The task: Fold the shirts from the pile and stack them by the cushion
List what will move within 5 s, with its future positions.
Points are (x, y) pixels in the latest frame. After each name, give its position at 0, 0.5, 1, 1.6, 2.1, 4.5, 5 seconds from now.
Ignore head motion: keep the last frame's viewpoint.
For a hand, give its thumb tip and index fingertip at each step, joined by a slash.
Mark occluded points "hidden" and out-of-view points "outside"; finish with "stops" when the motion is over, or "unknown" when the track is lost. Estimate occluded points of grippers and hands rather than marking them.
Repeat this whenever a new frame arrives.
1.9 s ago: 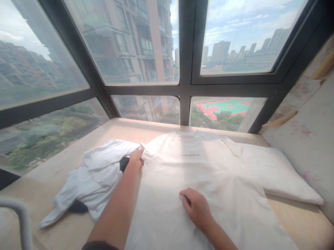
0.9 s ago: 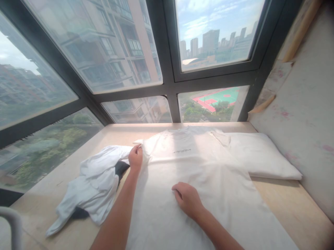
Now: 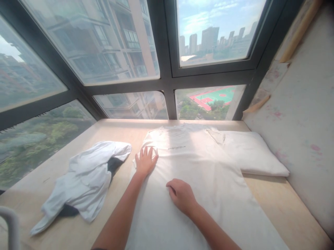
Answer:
cream T-shirt with small text: (184, 170) (183, 171) (183, 172) (184, 172) (183, 171) (176, 173) (176, 174)
left hand: (156, 156)/(152, 148) (157, 159)/(158, 154) (140, 164)/(143, 164) (146, 165)/(146, 158) (156, 143)/(152, 137) unknown
right hand: (171, 188)/(166, 188) (171, 188)/(166, 189) (171, 188)/(166, 189) (171, 188)/(166, 189) (171, 188)/(166, 189) (214, 138)/(209, 135) (219, 150)/(214, 146)

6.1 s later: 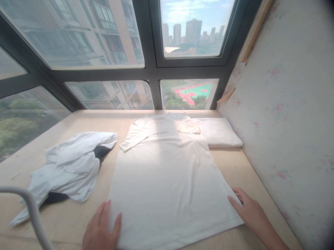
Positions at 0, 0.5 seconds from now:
left hand: (118, 215)/(110, 203) (104, 248)/outside
right hand: (231, 197)/(230, 194) (238, 208)/(238, 213)

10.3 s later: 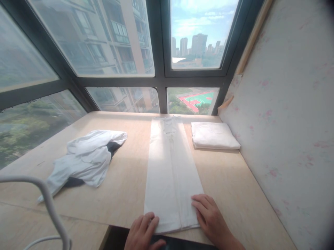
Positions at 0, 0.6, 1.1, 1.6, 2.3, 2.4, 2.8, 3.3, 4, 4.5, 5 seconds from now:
cream T-shirt with small text: (171, 160) (171, 160) (173, 166) (175, 180) (174, 166) (174, 167) (172, 166) (173, 186) (174, 186) (175, 188) (176, 201)
left hand: (163, 240)/(157, 220) (154, 233)/(157, 223) (147, 248)/(156, 242) (153, 223)/(158, 223) (151, 162)/(153, 158) (152, 163)/(154, 156) (171, 177)/(170, 164) (161, 207)/(161, 190) outside/(186, 228) outside/(156, 240) (131, 239)/(137, 233)
right hand: (201, 210)/(192, 206) (200, 230)/(197, 215) (209, 242)/(203, 238) (222, 221)/(215, 224) (186, 150)/(184, 146) (188, 152)/(184, 148) (176, 173)/(173, 163) (188, 201)/(183, 185) (211, 238)/(199, 233) (221, 228)/(208, 228) (232, 212)/(225, 207)

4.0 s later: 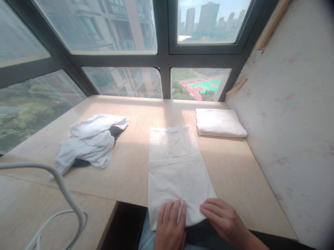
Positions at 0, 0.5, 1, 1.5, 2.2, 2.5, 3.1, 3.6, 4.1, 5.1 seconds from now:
cream T-shirt with small text: (176, 169) (177, 171) (180, 184) (175, 161) (175, 160) (178, 166) (176, 167) (196, 140) (218, 118) (219, 122)
left hand: (187, 224)/(187, 205) (147, 225)/(159, 215) (136, 215)/(142, 210) (148, 154)/(146, 146) (165, 164)/(163, 154) (161, 171)/(154, 160) (161, 171)/(158, 170) (180, 129)/(176, 128) unknown
right hand: (211, 215)/(199, 211) (221, 207)/(209, 207) (236, 196)/(229, 192) (196, 140)/(193, 132) (188, 159)/(187, 149) (200, 165)/(200, 155) (201, 167)/(200, 166) (228, 124)/(220, 125) (249, 127)/(253, 120) (183, 140)/(180, 141)

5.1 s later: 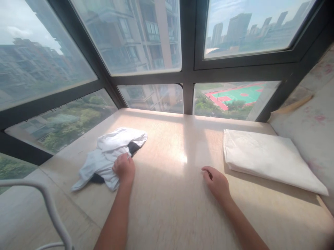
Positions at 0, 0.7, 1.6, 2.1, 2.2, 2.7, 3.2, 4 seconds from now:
white T-shirt with bold black lettering: (109, 156) hidden (180, 175) (181, 195) (180, 197) (177, 200) (188, 215) (182, 231)
right hand: (206, 172)/(202, 171) (207, 171)/(201, 170) (205, 171)/(203, 167) (218, 211)/(215, 201) (215, 221)/(213, 208) (202, 210)/(200, 214) (241, 198)/(244, 204) outside/(215, 248)

